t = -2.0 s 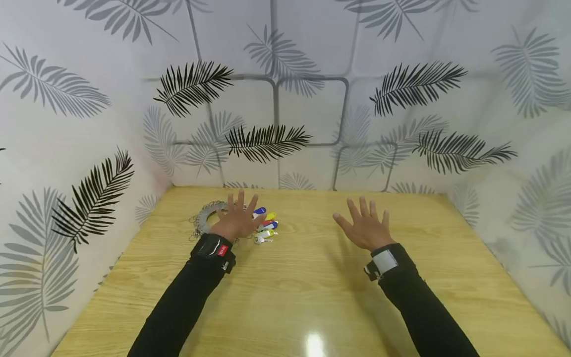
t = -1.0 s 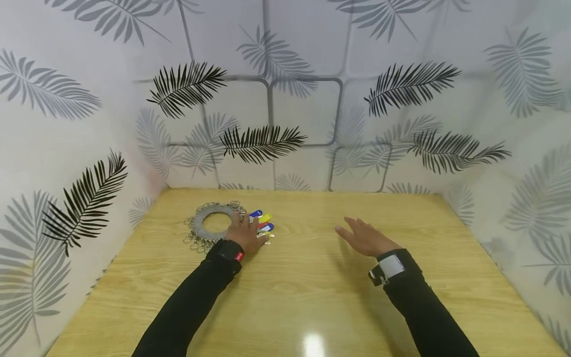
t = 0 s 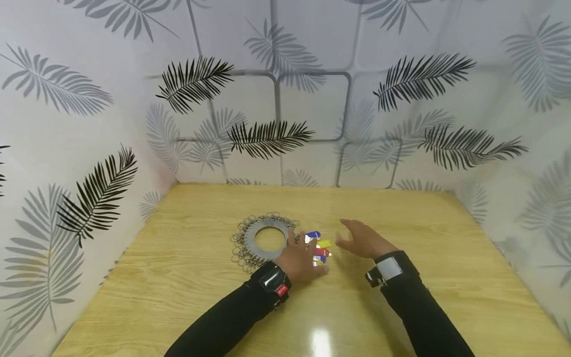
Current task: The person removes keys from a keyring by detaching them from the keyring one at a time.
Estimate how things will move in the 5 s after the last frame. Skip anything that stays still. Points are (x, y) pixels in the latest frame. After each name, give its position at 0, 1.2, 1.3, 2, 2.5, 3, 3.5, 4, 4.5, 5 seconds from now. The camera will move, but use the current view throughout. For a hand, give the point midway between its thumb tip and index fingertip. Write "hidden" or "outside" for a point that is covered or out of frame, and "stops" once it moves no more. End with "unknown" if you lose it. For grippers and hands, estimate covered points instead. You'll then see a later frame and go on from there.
large metal keyring disc with small rings and tagged keys: (269, 239) (279, 245) (279, 244) stops
key with blue tag: (312, 236) hidden hidden hidden hidden (321, 235) (323, 238) (324, 238) (324, 238) hidden
key with yellow tag: (323, 243) (332, 251) stops
left hand: (319, 247) (301, 234) (301, 233) (309, 229) stops
right hand: (336, 227) (315, 233) (317, 230) (311, 223) stops

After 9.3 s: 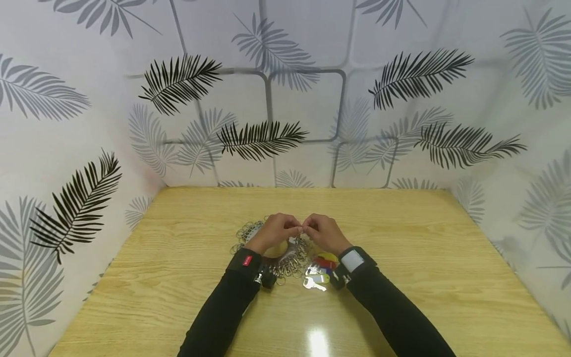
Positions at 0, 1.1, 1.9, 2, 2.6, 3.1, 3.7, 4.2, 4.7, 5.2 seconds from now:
key with blue tag: hidden (305, 225) (332, 229) (350, 227) (412, 227) (421, 233) stops
left hand: (303, 226) (301, 216) (305, 218) (303, 218) (296, 218) (296, 219) (298, 221) (300, 223) (305, 228) (310, 238)
right hand: (303, 224) (304, 222) (329, 218) (346, 217) (407, 220) (419, 227) (388, 213) (316, 244) (317, 245) (308, 230)

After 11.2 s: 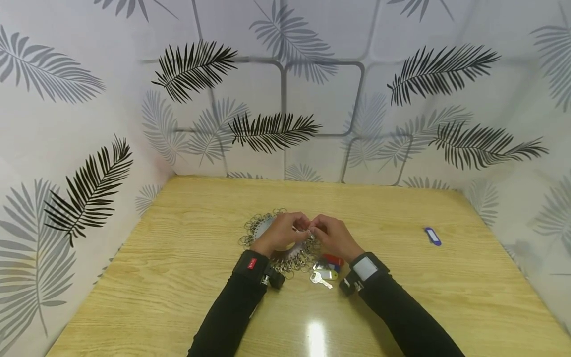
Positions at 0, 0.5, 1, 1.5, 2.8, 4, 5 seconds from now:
key with yellow tag: hidden hidden (314, 243) (319, 242) (319, 240) (320, 239) (356, 229)
right hand: (309, 225) (309, 225) (309, 225) (310, 223) (310, 224) (311, 222) (351, 216)

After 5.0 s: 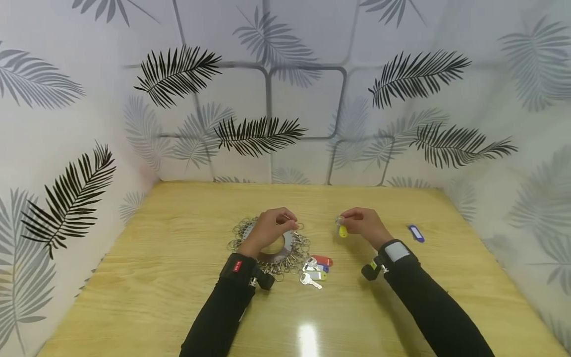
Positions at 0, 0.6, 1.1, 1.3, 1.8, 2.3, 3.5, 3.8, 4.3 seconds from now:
key with yellow tag: (342, 229) (394, 225) (399, 227) stops
left hand: (298, 220) (295, 220) (293, 220) (293, 219) (296, 225) (296, 233) (301, 242) (303, 239) (300, 235)
right hand: (338, 216) (388, 214) (397, 217) (396, 216) (338, 228) (309, 250) (302, 231) stops

